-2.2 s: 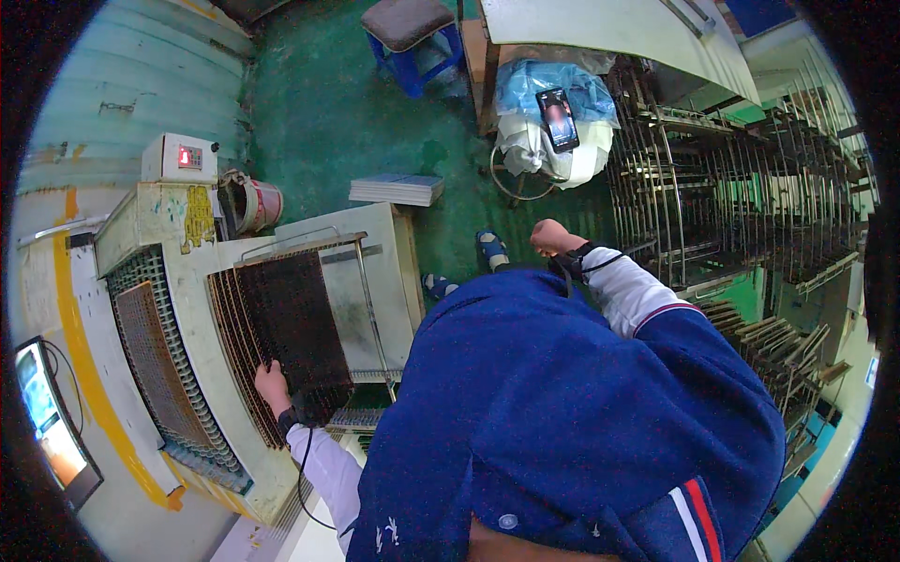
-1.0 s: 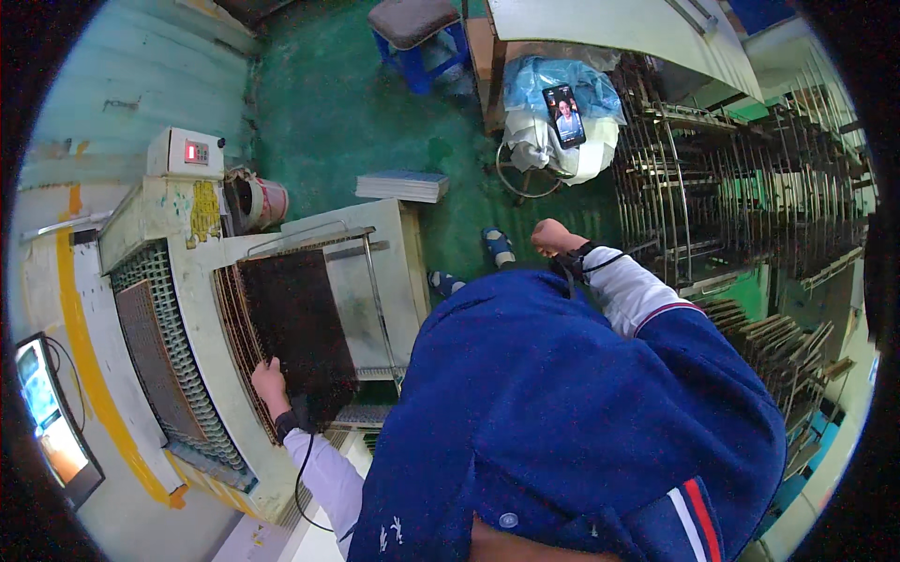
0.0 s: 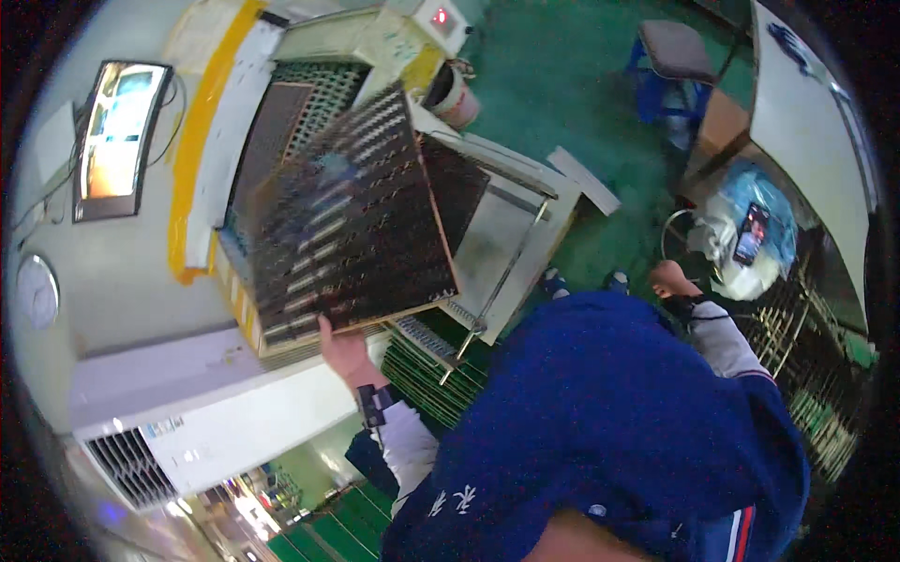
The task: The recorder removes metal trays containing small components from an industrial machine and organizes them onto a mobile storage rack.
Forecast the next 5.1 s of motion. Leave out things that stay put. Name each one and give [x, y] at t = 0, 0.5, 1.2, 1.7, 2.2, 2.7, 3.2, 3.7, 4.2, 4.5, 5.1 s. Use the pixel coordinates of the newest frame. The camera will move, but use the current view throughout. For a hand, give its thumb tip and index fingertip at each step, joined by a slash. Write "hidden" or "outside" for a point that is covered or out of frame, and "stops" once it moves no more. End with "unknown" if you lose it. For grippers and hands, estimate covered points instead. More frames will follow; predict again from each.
dark perforated panel: [352, 222] [328, 228] [314, 200] [306, 196] [301, 192] [301, 192] [296, 188] [284, 180] stops
left hand: [323, 319]/[326, 304] [339, 294]/[341, 283] [348, 232]/[360, 221] [342, 223]/[352, 210] [337, 221]/[347, 207] [333, 214]/[346, 203] [330, 212]/[344, 198] [352, 204]/[362, 198] [368, 211]/[375, 207] stops
right hand: [655, 293]/[659, 287] [661, 282]/[663, 286] [664, 287]/[666, 292] [664, 296]/[664, 298] stops

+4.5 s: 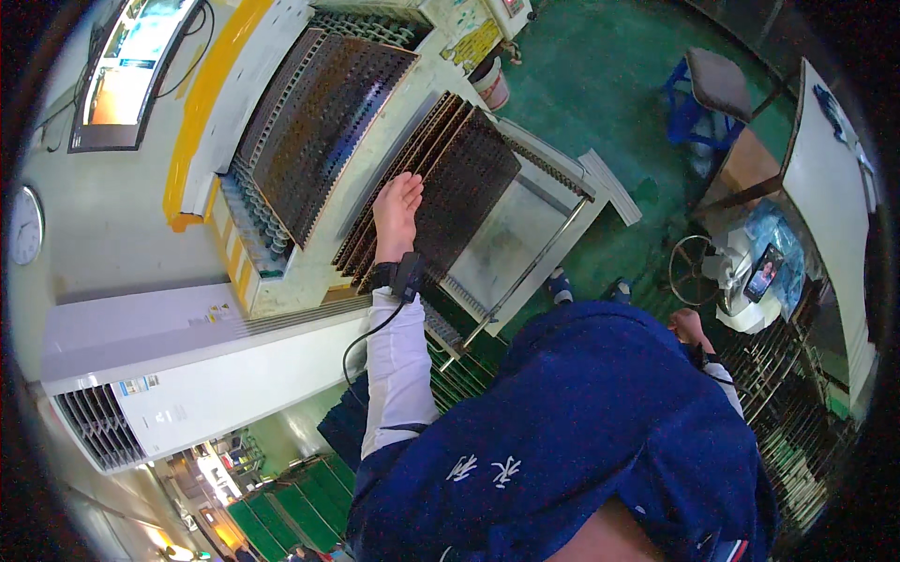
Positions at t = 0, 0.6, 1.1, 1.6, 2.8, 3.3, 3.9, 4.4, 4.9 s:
dark perforated panel: [457, 197] [457, 197] [457, 197] [457, 197] [468, 204] [467, 204] [364, 159] [396, 178] [372, 185]
left hand: [401, 179]/[409, 175] [404, 185]/[411, 182] [399, 181]/[405, 177] [411, 189]/[408, 186] [418, 205]/[412, 201] [410, 203]/[397, 203] [277, 235]/[282, 228] [364, 269]/[365, 252] [373, 253]/[375, 240]
right hand: [672, 315]/[673, 318] [674, 323]/[675, 322] [676, 318]/[677, 320] [673, 319]/[675, 322] [669, 328]/[667, 332] [669, 327]/[668, 329] [664, 315]/[666, 316] [671, 278]/[669, 289] [674, 296]/[678, 307]

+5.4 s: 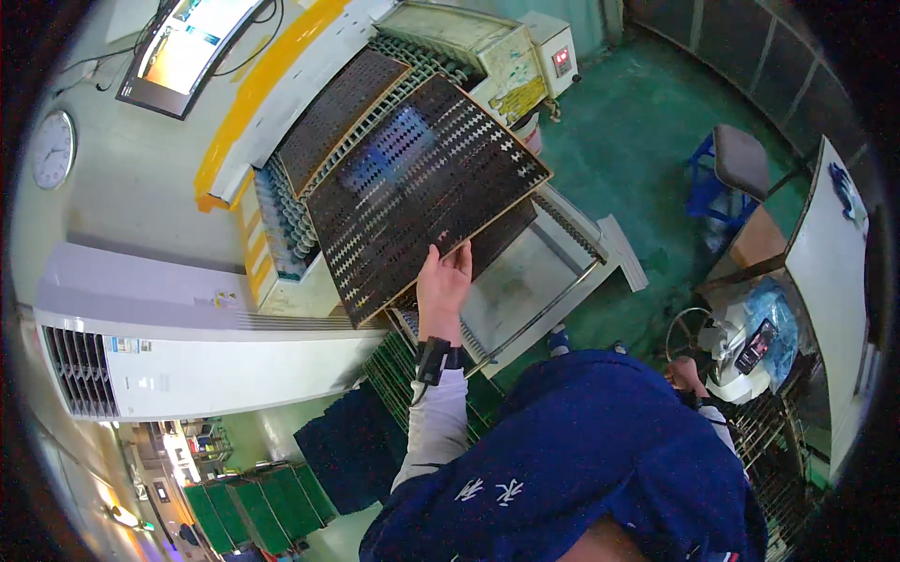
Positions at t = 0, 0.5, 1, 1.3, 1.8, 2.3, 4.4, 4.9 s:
dark perforated panel: [419, 197] [405, 181] [404, 171] [402, 168] [405, 164] [398, 158] [481, 158] [481, 158]
left hand: [432, 246]/[449, 240] [415, 222]/[432, 214] [408, 215]/[424, 204] [405, 211]/[423, 202] [402, 207]/[421, 199] [406, 200]/[419, 195] [432, 235]/[427, 228] [435, 235]/[429, 228]
right hand: [672, 360]/[671, 367] [668, 378]/[669, 382] [665, 381]/[666, 385] [666, 381]/[666, 385] [666, 380]/[665, 383] [665, 380]/[663, 382] [661, 396]/[658, 398] [664, 398]/[661, 400]

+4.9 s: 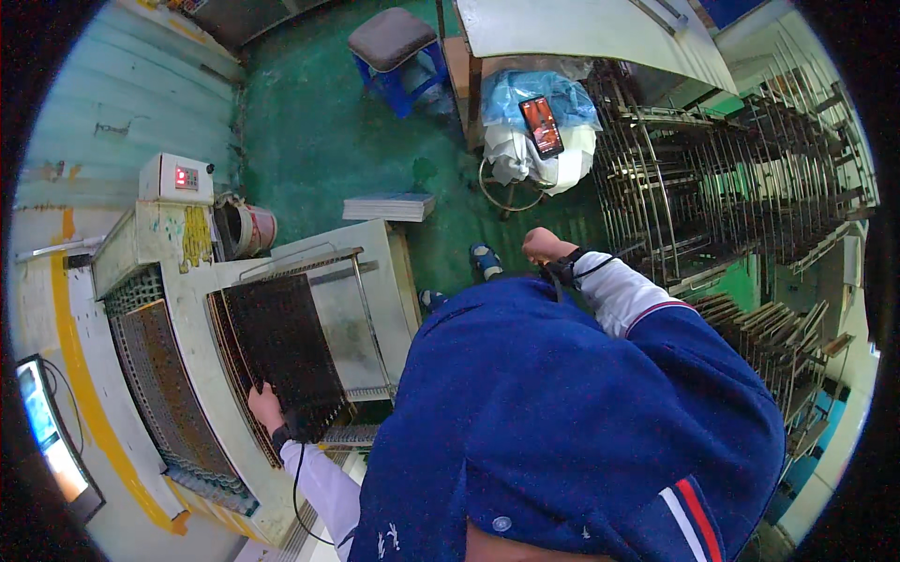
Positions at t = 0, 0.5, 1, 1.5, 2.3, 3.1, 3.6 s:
dark perforated panel: [284, 353] [284, 356] [283, 354] [284, 352] [276, 355] [204, 415] [231, 409]
left hand: [266, 386]/[259, 385] [266, 385]/[261, 387] [266, 385]/[261, 388] [268, 384]/[267, 386] [255, 390]/[248, 393] [253, 496]/[246, 488] [274, 473]/[268, 459]
right hand: [527, 250]/[527, 254] [528, 249]/[529, 253] [526, 251]/[527, 257] [527, 254]/[527, 257] [525, 256]/[527, 258] [499, 252]/[501, 250] [505, 249]/[509, 247]

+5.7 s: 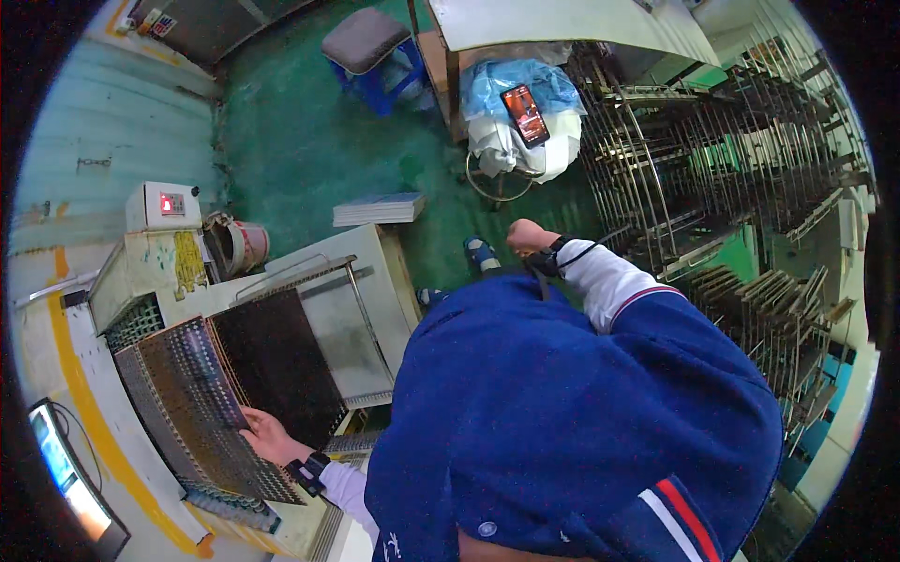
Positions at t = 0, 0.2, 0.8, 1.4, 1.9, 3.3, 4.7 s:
dark perforated panel: [205, 410] [202, 411] [193, 414] [183, 420] [143, 443] [166, 424] [166, 424]

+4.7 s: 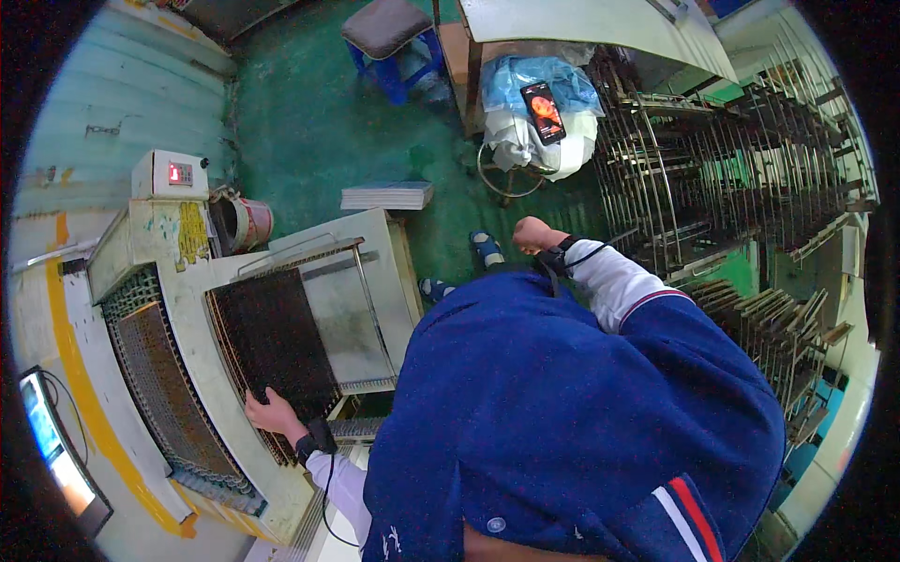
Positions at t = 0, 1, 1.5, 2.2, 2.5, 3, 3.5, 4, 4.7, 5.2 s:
dark perforated panel: [277, 348] [277, 348] [277, 348] [277, 348] [277, 348] [277, 348] [277, 348] [277, 350] [264, 359] [213, 415]
right hand: [520, 248]/[520, 244] [522, 240]/[526, 240] [524, 240]/[525, 241] [521, 237]/[521, 238] [520, 238]/[521, 239] [528, 238]/[534, 240] [524, 236]/[527, 233] [524, 244]/[526, 244] [517, 248]/[520, 251] [496, 241]/[503, 240]

